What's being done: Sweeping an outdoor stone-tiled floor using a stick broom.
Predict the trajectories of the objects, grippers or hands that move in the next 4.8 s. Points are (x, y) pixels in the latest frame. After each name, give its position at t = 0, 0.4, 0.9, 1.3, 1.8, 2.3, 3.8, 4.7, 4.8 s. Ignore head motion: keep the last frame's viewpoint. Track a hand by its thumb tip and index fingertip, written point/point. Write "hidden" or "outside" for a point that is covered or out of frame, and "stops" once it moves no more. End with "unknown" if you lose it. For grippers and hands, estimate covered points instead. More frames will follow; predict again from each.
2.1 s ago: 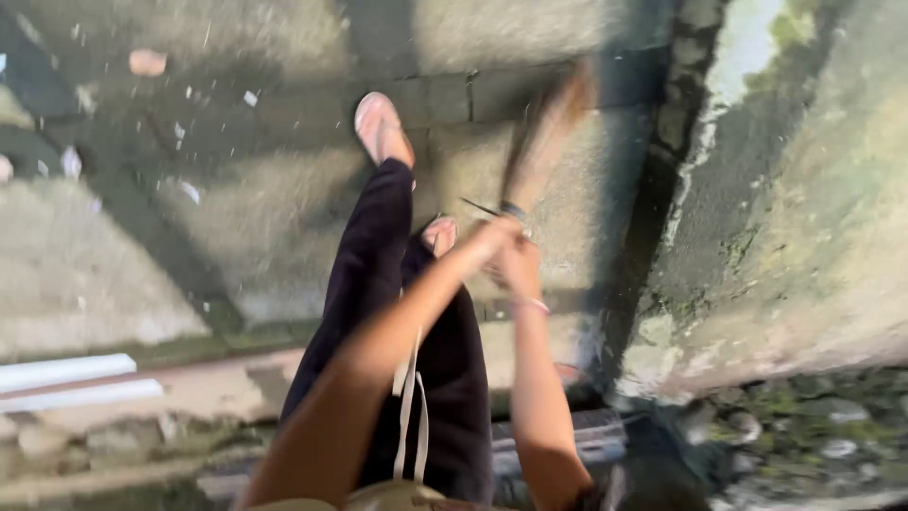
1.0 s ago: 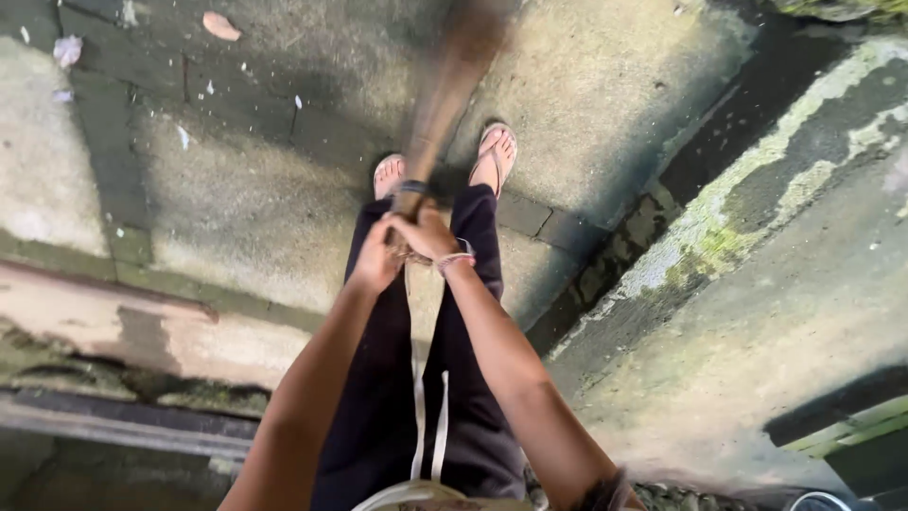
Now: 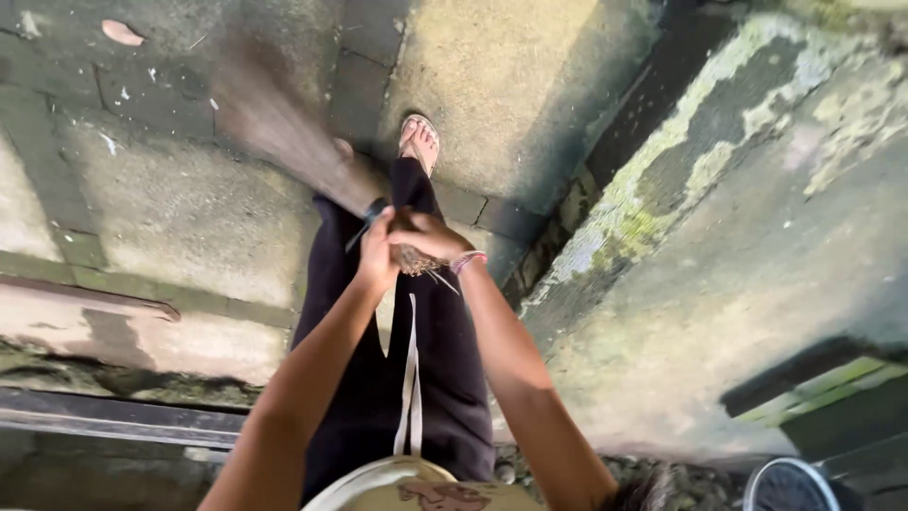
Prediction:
stick broom: (319, 159) (535, 156) outside outside outside outside outside outside outside
left hand: (392, 213)/(407, 213) (540, 219)/(544, 218) (257, 49)/(271, 53) (37, 22)/(70, 22) outside outside outside outside outside
right hand: (395, 236)/(399, 232) (522, 230)/(507, 239) (225, 62)/(237, 77) (33, 50)/(74, 42) outside outside outside outside outside

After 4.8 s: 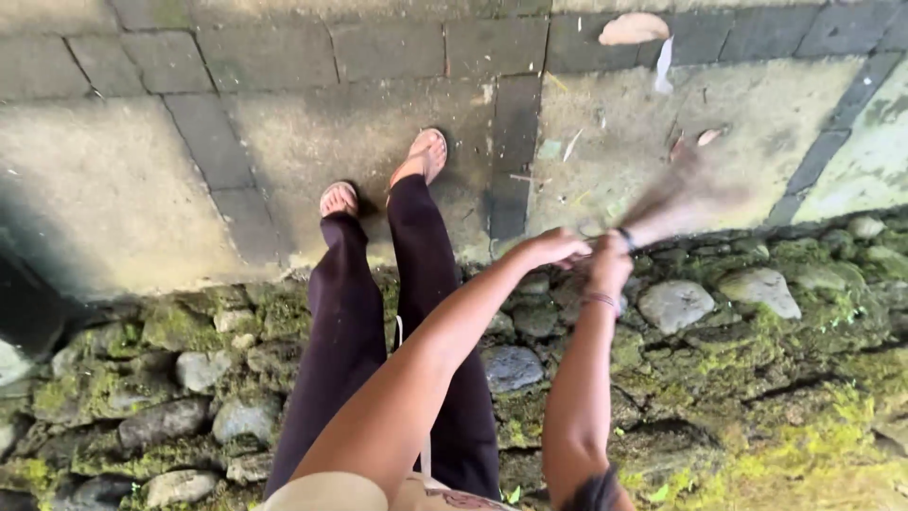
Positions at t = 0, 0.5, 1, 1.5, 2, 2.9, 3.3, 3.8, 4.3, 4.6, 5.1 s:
stick broom: (655, 213) (247, 110) (644, 97) outside outside outside outside outside outside outside outside
left hand: (579, 250)/(570, 256) (347, 173)/(372, 174) (593, 168)/(585, 179) (248, 76)/(283, 82) (545, 72)/(548, 91) outside outside outside outside outside outside
right hand: (606, 231)/(599, 243) (357, 206)/(369, 191) (567, 161)/(587, 163) (252, 90)/(279, 80) (516, 78)/(528, 90) outside outside outside outside outside outside

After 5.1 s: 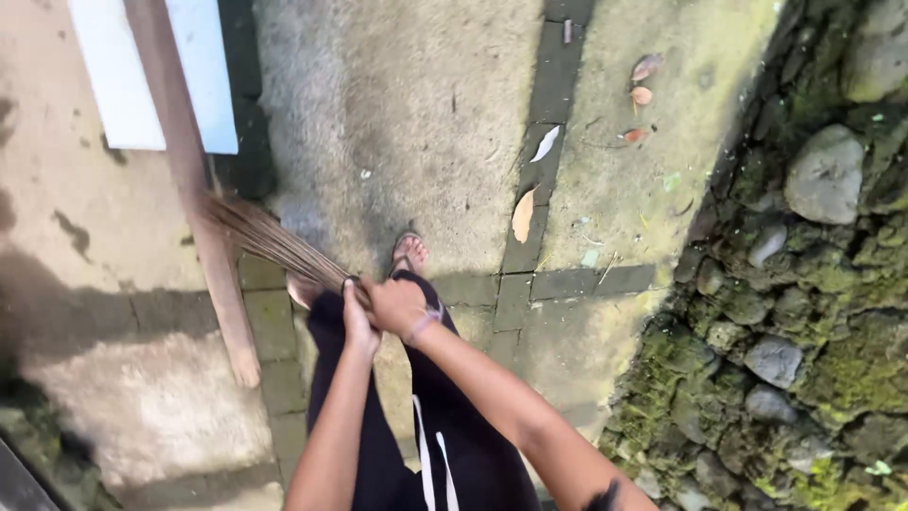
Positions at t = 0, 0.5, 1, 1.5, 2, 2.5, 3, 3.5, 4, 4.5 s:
stick broom: (298, 255) (408, 41) (277, 24) outside (501, 185) outside (383, 226) outside (404, 330) (578, 101)
large tan dry leaf: (524, 214) (524, 214) (524, 214) (524, 214) (524, 214) (524, 214) (524, 214) (524, 214) (524, 214) (668, 10)
left hand: (354, 281)/(377, 278) (387, 137)/(388, 145) (313, 110)/(312, 135) (296, 43)/(324, 80) (453, 208)/(410, 211) outside (334, 176)/(321, 177) outside (373, 316)/(358, 317) (539, 128)/(516, 149)
right hand: (371, 310)/(368, 279) (359, 159)/(397, 138) (306, 110)/(331, 100) (297, 22)/(320, 24) (428, 216)/(411, 202) outside (357, 180)/(341, 159) outside (389, 308)/(374, 291) (529, 135)/(492, 135)

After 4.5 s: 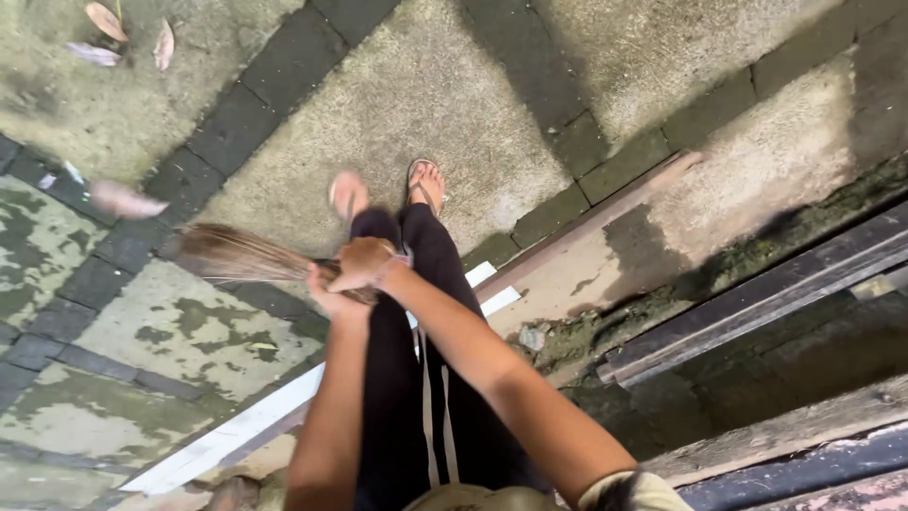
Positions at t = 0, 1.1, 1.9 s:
stick broom: (277, 264) (373, 11) outside
large tan dry leaf: (128, 200) (8, 230) (8, 230)
left hand: (320, 263)/(345, 245) (415, 110)/(432, 116) (351, 51)/(367, 54)
right hand: (336, 292)/(359, 276) (403, 142)/(407, 138) (353, 49)/(370, 56)

